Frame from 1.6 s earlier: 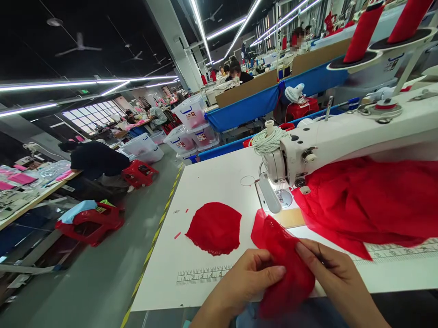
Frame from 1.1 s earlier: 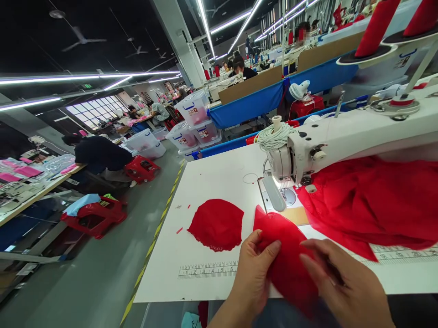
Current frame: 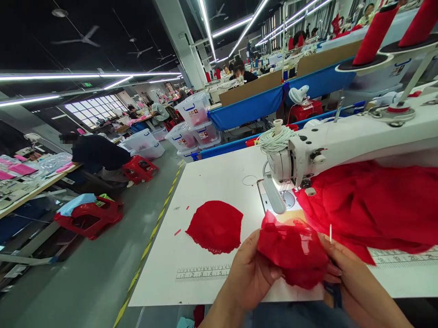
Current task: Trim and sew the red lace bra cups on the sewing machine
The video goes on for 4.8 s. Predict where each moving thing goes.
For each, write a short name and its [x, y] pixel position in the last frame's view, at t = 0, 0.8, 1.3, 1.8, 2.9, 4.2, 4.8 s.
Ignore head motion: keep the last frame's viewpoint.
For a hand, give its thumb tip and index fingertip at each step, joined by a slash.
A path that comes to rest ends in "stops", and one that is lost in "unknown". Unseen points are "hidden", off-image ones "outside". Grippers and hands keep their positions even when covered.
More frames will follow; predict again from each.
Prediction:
sheer red fabric cup piece: [294, 251] [287, 260] [290, 252] [286, 246] [283, 255] [282, 258] [283, 260]
dark-handled thread snips: [333, 273] [334, 285] [329, 282] [326, 284] hidden hidden hidden
left hand: [265, 231]/[270, 240] [281, 228]/[279, 227] [282, 240]/[284, 249] [282, 255]/[289, 246] [290, 228]/[281, 235] stops
right hand: [315, 234]/[327, 257] [300, 241]/[301, 254] [305, 235]/[311, 248] [297, 272]/[297, 254] [306, 245]/[285, 226] [301, 245]/[281, 226] [301, 248]/[280, 226]

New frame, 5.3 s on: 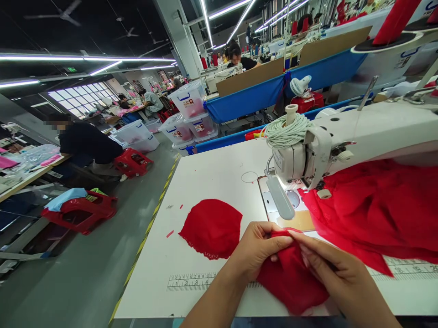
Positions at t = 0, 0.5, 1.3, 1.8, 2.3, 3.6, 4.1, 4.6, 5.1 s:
sheer red fabric cup piece: [292, 277] [305, 273] [317, 261] [322, 250] [306, 245] [324, 294] [278, 258] [287, 258] [290, 264]
left hand: [299, 238]/[287, 246] [299, 246]/[293, 255] [294, 253]/[300, 255] [300, 254]/[305, 250] [288, 250]/[291, 244] [298, 242]/[299, 263] [247, 212]/[250, 231] [259, 217]/[260, 227] [282, 236]/[280, 235]
right hand: [305, 250]/[290, 234] [321, 254]/[317, 255] unknown

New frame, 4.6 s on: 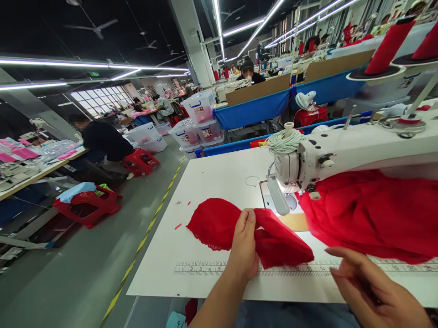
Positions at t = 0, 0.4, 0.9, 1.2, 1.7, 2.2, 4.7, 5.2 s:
sheer red fabric cup piece: [279, 241] [282, 248] [289, 251] [295, 282] [298, 283] [294, 282] [188, 184] [201, 191]
left hand: [259, 208]/[259, 218] [277, 224]/[275, 226] [274, 246]/[282, 232] [300, 264]/[298, 242] [298, 254]/[300, 251] [302, 248]/[312, 250] [178, 158]/[175, 162] [228, 207]/[226, 198]

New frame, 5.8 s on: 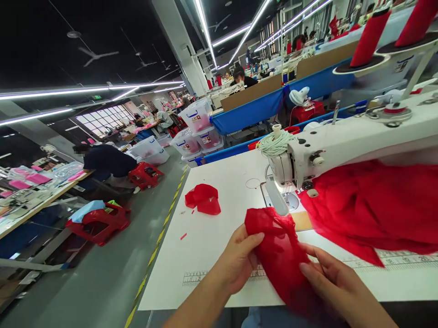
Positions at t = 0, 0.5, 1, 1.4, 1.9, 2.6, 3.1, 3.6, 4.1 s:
red lace bra cup: [281, 257] [298, 260] [281, 247] [269, 276] [284, 278] [297, 282] [297, 281] [295, 279] [299, 283]
left hand: [270, 234]/[271, 226] [278, 236]/[278, 232] [258, 228]/[255, 218] [268, 236]/[280, 238] [285, 236]/[282, 245] [309, 235]/[301, 238] [309, 237]/[304, 240] [310, 235]/[302, 239] [313, 246]/[305, 256]
right hand: [302, 257]/[292, 251] [316, 247]/[313, 247] [313, 274]/[303, 265] [304, 277]/[288, 253] [307, 245]/[304, 250] [319, 254]/[298, 230] [314, 249]/[298, 231] [317, 253]/[296, 231] [308, 242]/[309, 248]

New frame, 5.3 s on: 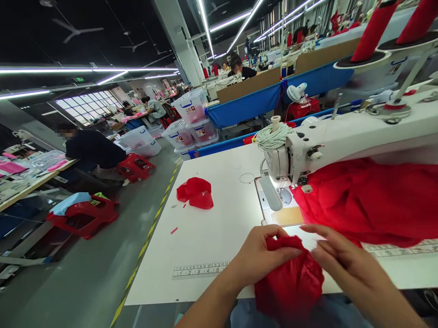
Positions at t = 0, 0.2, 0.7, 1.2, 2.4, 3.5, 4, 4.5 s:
red lace bra cup: [289, 282] [293, 276] [292, 270] [289, 271] [289, 278] [300, 287] [271, 269] [260, 267]
left hand: [305, 251]/[290, 251] [301, 244]/[286, 239] [292, 232]/[285, 236] [296, 234]/[289, 234] [298, 243]/[291, 245] [295, 255]/[289, 272] [254, 235]/[245, 253] [267, 237]/[268, 233]
right hand: [306, 246]/[297, 242] [302, 236]/[306, 252] [308, 231]/[305, 229] [308, 245]/[289, 223] [297, 236]/[291, 237] [368, 233]/[365, 251] unknown

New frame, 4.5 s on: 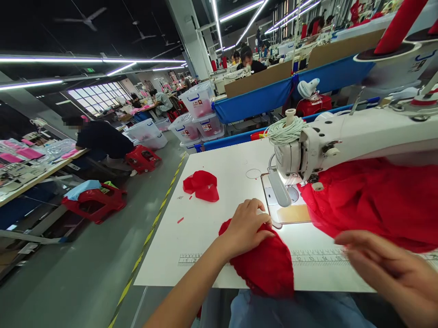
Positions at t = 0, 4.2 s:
red lace bra cup: [264, 261] [283, 268]
left hand: [271, 232]/[273, 229] [285, 243]/[296, 224]

